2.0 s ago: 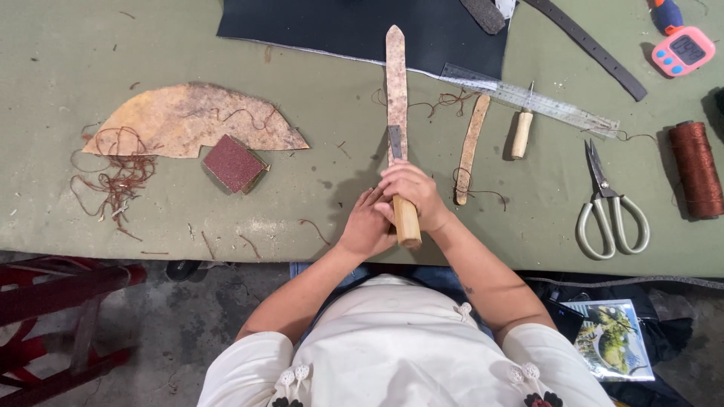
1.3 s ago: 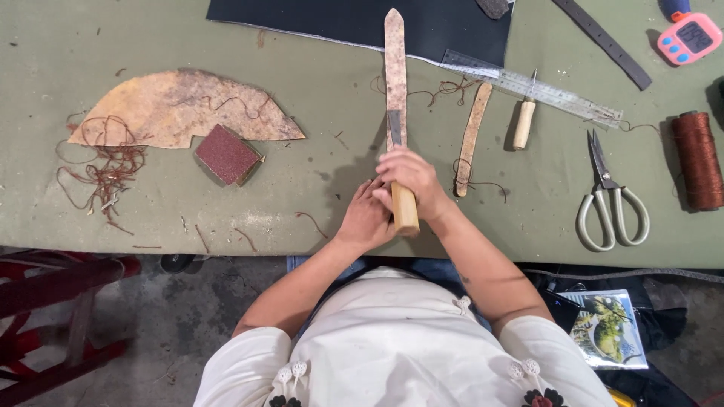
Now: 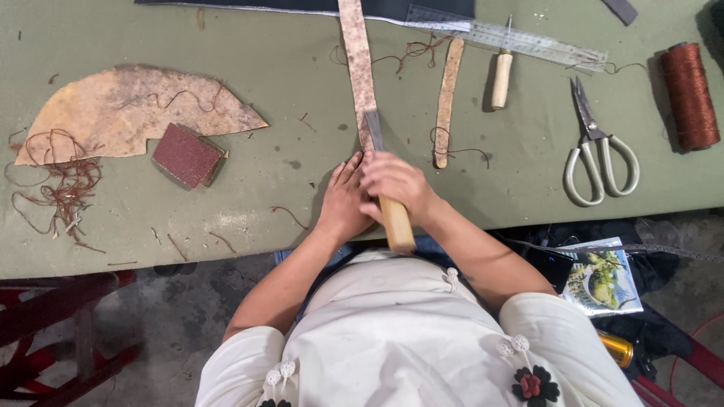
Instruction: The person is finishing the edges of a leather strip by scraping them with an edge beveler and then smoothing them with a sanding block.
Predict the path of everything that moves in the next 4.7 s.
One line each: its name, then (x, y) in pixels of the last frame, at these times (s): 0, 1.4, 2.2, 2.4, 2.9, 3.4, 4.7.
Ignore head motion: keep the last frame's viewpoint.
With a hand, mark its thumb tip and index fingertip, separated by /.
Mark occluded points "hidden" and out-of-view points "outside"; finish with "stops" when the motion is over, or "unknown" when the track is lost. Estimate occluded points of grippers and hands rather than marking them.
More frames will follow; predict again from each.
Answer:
wooden-handled edge beveler: (387, 187) (381, 197) (377, 175) (382, 186) (393, 200) (387, 207) (388, 200)
right hand: (356, 208)/(367, 194) (352, 218)/(362, 204) (347, 196)/(357, 184) (350, 206)/(360, 195) (362, 221)/(372, 208) (356, 233)/(367, 218) (358, 223)/(370, 213)

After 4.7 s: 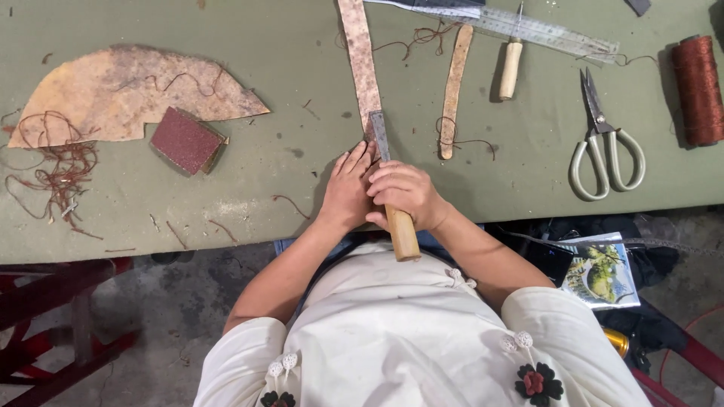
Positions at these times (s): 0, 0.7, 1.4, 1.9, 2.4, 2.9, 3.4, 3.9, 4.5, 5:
long pointed tan leather strip: (363, 66) (363, 63) (364, 73) (368, 73) (336, 74) (340, 82) (338, 100) (337, 106) (329, 94) (329, 94)
wooden-handled edge beveler: (393, 190) (406, 194) (397, 197) (496, 178) (472, 167) (464, 163) stops
left hand: (379, 190)/(380, 162) (378, 194)/(383, 160) (378, 185)/(380, 165) (352, 164)/(362, 138) (321, 146)/(313, 117) (339, 145)/(323, 118) (331, 145)/(337, 136) (332, 157)/(329, 146) (241, 135)/(205, 112) (214, 140)/(163, 122)
right hand: (363, 213)/(374, 203) (374, 218)/(386, 206) (367, 222)/(378, 212) (456, 177)/(469, 168) (430, 231)/(439, 176) (465, 177)/(472, 166) (473, 166)/(477, 161) stops

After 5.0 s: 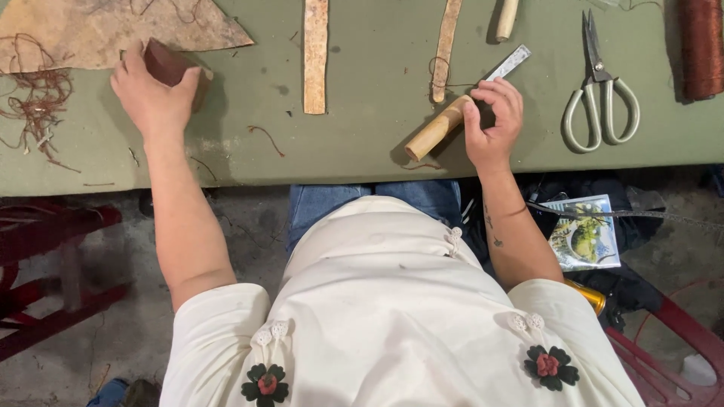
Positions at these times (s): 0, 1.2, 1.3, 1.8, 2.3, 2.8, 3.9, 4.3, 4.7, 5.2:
long pointed tan leather strip: (317, 25) outside outside outside outside outside outside outside outside outside
dark red sanding block: (175, 70) outside outside outside (391, 14) outside outside (385, 11) (386, 7) outside
left hand: (196, 68)/(140, 43) (339, 4)/outside outside outside (367, 20)/outside (372, 36)/outside (373, 36)/outside (369, 30)/outside (371, 27)/(373, 30) (371, 31)/(370, 36)
right hand: (469, 101)/(474, 95) outside outside outside (379, 1)/outside outside outside outside outside outside

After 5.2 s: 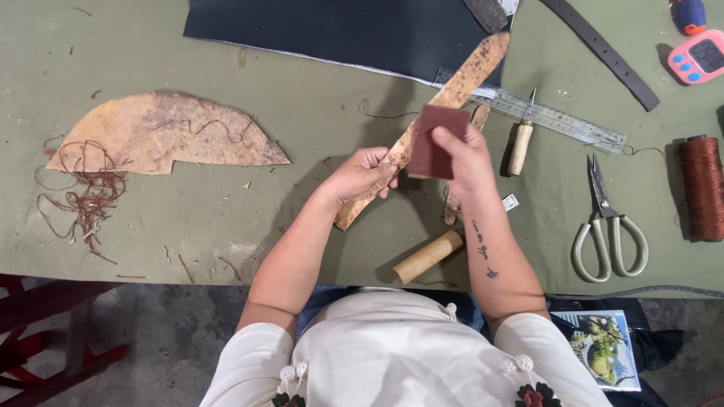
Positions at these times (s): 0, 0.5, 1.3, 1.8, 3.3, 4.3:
long pointed tan leather strip: (419, 128) (419, 129) (425, 119) (435, 119) (483, 98) (378, 96)
dark red sanding block: (437, 142) (439, 143) (425, 152) (436, 148) (483, 124) (431, 151)
left hand: (399, 167)/(397, 170) (399, 169)/(396, 172) (401, 169)/(397, 173) (401, 169)/(398, 173) (402, 174)/(396, 129) (362, 140)/(371, 146)
right hand: (428, 132)/(436, 120) (432, 133)/(440, 121) (418, 141)/(428, 127) (424, 138)/(432, 125) (481, 114)/(490, 104) (428, 141)/(435, 129)

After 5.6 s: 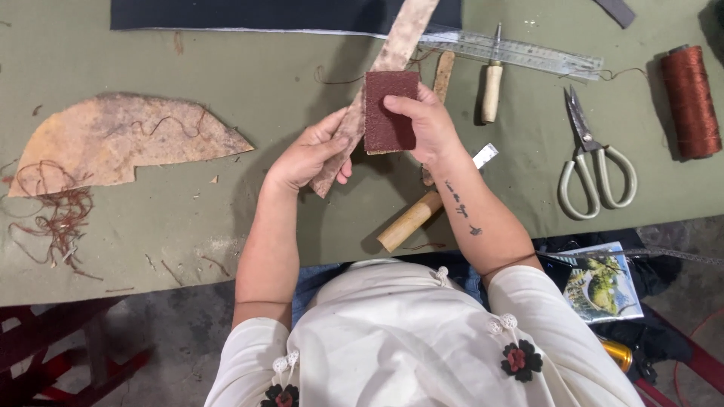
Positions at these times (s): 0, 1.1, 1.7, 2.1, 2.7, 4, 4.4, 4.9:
long pointed tan leather strip: (376, 77) (366, 97) (367, 102) (363, 102) (372, 103) (375, 103) (371, 99) (336, 80)
dark red sanding block: (391, 112) (378, 125) (393, 108) (389, 110) (405, 99) (409, 93) (395, 105) (431, 75)
left hand: (349, 140)/(356, 104) (352, 142)/(356, 138) (353, 142)/(352, 142) (353, 142)/(351, 142) (355, 142)/(351, 144) (354, 142)/(356, 139) (356, 139)/(359, 136) (335, 113)/(335, 87)
right hand: (381, 106)/(385, 85) (369, 116)/(373, 100) (379, 102)/(385, 86) (379, 104)/(385, 85) (394, 90)/(402, 74) (397, 87)/(403, 69) (386, 95)/(391, 78) (433, 66)/(442, 54)

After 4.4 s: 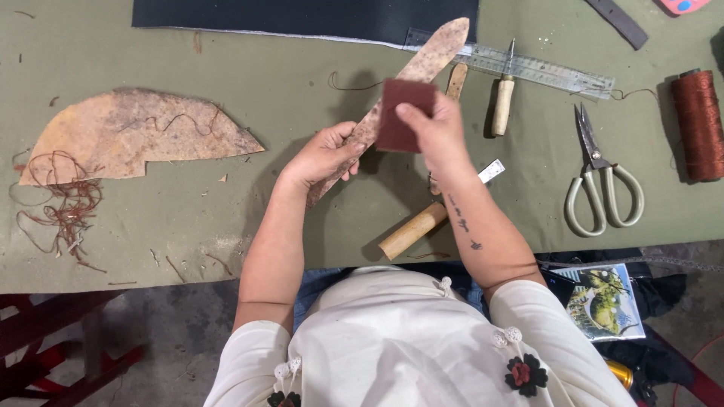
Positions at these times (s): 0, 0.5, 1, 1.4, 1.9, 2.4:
long pointed tan leather strip: (381, 110) (348, 90) (317, 83) (317, 82) (319, 83) (323, 84)
dark red sanding block: (405, 116) (441, 89) (431, 92) (416, 99) (408, 100) (409, 99)
left hand: (364, 148)/(368, 146) (345, 122)/(346, 97) (324, 107)/(311, 75) (323, 107)/(311, 76) (326, 109)/(316, 77) (328, 113)/(321, 81)
right hand: (396, 107)/(402, 90) (444, 80)/(453, 69) (431, 80)/(447, 55) (413, 96)/(444, 47) (401, 104)/(421, 56) (404, 103)/(418, 60)

